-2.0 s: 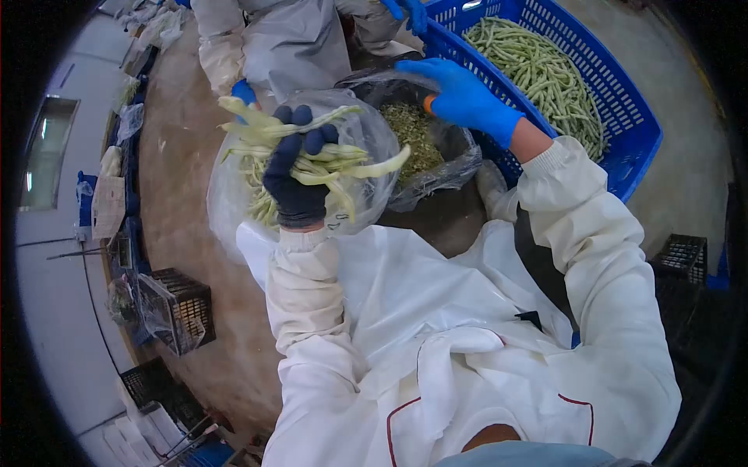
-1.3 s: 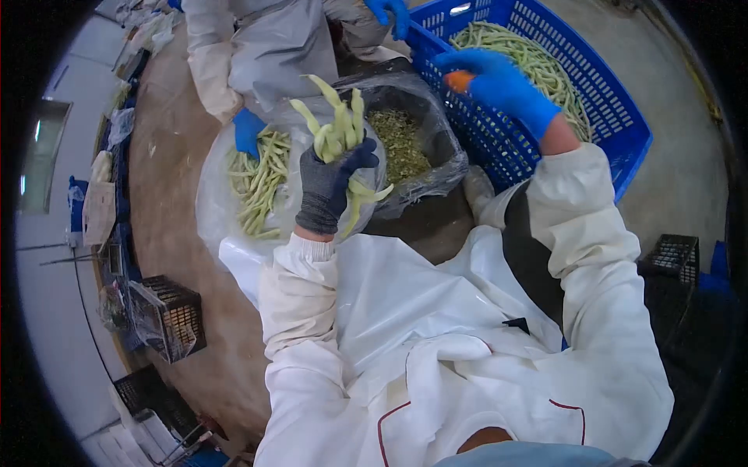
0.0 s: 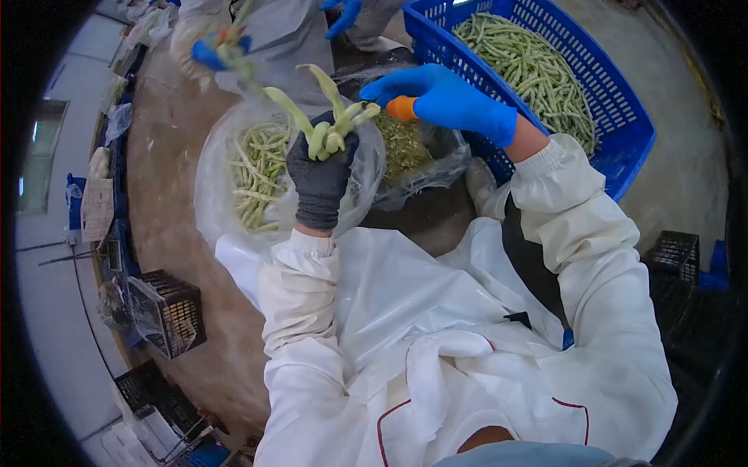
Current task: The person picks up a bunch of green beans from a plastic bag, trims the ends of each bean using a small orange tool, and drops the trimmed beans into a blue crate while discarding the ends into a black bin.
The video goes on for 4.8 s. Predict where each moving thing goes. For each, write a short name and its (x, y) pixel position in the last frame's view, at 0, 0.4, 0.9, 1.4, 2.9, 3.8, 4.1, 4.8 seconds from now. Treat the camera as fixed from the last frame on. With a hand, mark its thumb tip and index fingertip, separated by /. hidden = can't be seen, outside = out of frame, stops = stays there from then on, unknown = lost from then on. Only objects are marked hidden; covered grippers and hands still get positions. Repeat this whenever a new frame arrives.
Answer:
bunch of green beans: (325, 132) (347, 132) (324, 132) (329, 134) (323, 143) (356, 139) (364, 142) (344, 144)
small orange trimming tool: (401, 107) (403, 125) (404, 118) (401, 104) (376, 144) (401, 96) (399, 117) (419, 87)
left hand: (350, 138)/(335, 121) (356, 140)/(345, 122) (356, 135)/(337, 119) (354, 140)/(342, 123) (347, 149)/(344, 123) (382, 154)/(378, 135) (388, 156)/(383, 141) (365, 142)/(368, 133)
right hand: (395, 108)/(369, 95) (407, 120)/(389, 112) (405, 114)/(381, 111) (398, 111)/(380, 111) (373, 147)/(364, 132) (406, 97)/(380, 91) (404, 110)/(381, 106) (418, 93)/(406, 87)

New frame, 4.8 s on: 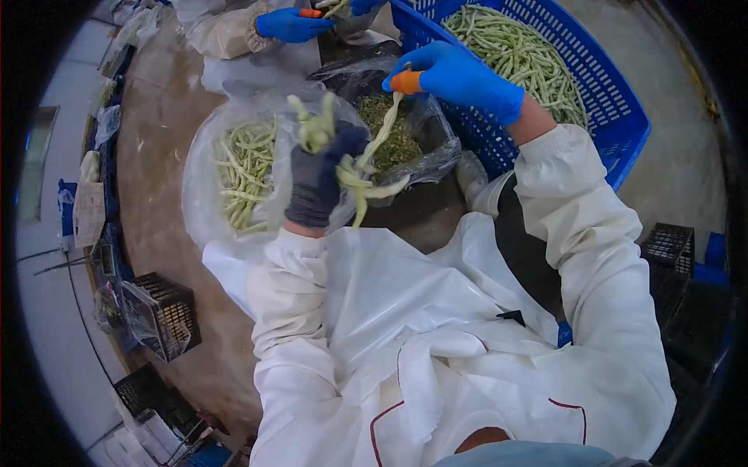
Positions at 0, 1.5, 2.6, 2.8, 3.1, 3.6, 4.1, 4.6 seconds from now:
bunch of green beans: (328, 142) (317, 139) (210, 169) (288, 131) (310, 127) (315, 127) (273, 151) (231, 171)
small orange trimming tool: (406, 82) (379, 107) (407, 79) (380, 115) (376, 118) (384, 117) (379, 129) (388, 107)
left hand: (350, 140)/(353, 130) (338, 128)/(337, 114) (210, 152)/(202, 135) (314, 138)/(305, 118) (336, 136)/(324, 127) (334, 136)/(324, 131) (284, 138)/(285, 111) (215, 166)/(213, 137)
right hand: (405, 88)/(393, 82) (374, 114)/(364, 115) (409, 79)/(389, 65) (375, 114)/(353, 103) (367, 115)/(346, 103) (389, 110)/(360, 101) (377, 132)/(368, 139) (386, 102)/(365, 90)

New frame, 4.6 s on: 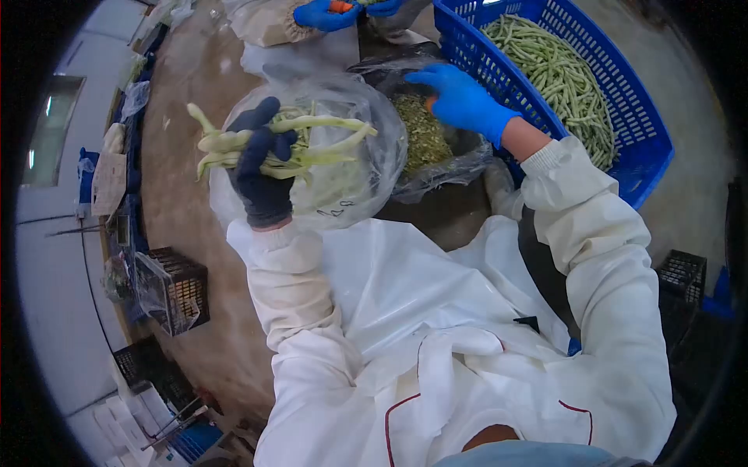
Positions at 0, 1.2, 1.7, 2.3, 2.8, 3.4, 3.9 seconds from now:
bunch of green beans: (275, 145) (330, 133) (345, 134) (325, 122) (336, 122) stops
small orange trimming tool: (430, 104) hidden (427, 113) (419, 109) (413, 112) stops
left hand: (260, 137)/(260, 110) (350, 130)/(352, 116) (367, 136)/(372, 119) (355, 121)/(346, 108) (365, 120)/(357, 102) (364, 127)/(366, 115) (356, 116)/(359, 107)
right hand: (429, 99)/(409, 85) (432, 163)/(424, 155) (429, 117)/(422, 112) (408, 112)/(395, 111) (411, 111)/(404, 105) (422, 123)/(402, 125) (411, 118)/(392, 124)

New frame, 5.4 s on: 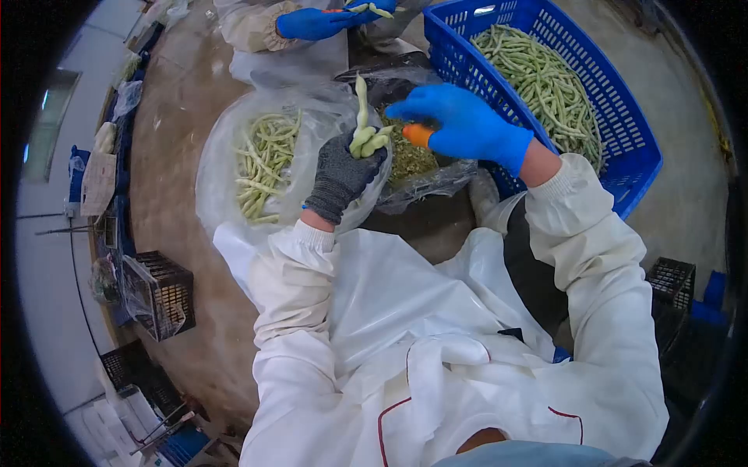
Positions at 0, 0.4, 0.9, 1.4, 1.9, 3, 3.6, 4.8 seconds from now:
bunch of green beans: (366, 137) (381, 145) (315, 149) (319, 149) (316, 150) (323, 133) (329, 140) (364, 150)
small orange trimming tool: (417, 135) (416, 149) (434, 113) (394, 169) (395, 177) (398, 195) (385, 155) (520, 46)
left hand: (383, 149)/(375, 141) (395, 162)/(389, 149) (314, 122)/(326, 113) (306, 120)/(317, 111) (304, 132)/(307, 115) (350, 131)/(343, 121) (345, 128)/(341, 116) (391, 169)/(395, 151)
right hand: (417, 130)/(398, 116) (415, 143)/(411, 139) (426, 105)/(414, 88) (390, 170)/(384, 161) (390, 172)/(380, 164) (402, 193)/(391, 189) (379, 155)/(372, 151) (506, 39)/(513, 28)

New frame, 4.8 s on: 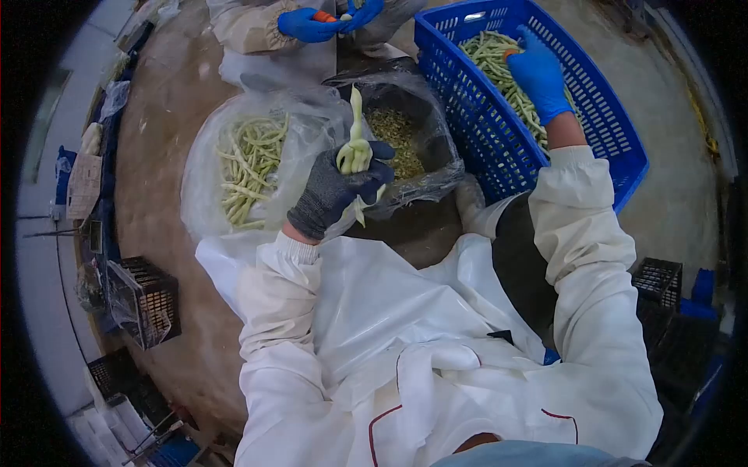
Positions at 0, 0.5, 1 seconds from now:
small orange trimming tool: (512, 54) (446, 51) (399, 138)
single green bean: hidden (401, 101) (353, 130)
left hand: (383, 175)/(386, 157) (358, 164)/(349, 155) (378, 159)/(375, 149)
right hand: (498, 46)/(505, 35) (430, 50)/(429, 55) (394, 139)/(374, 134)

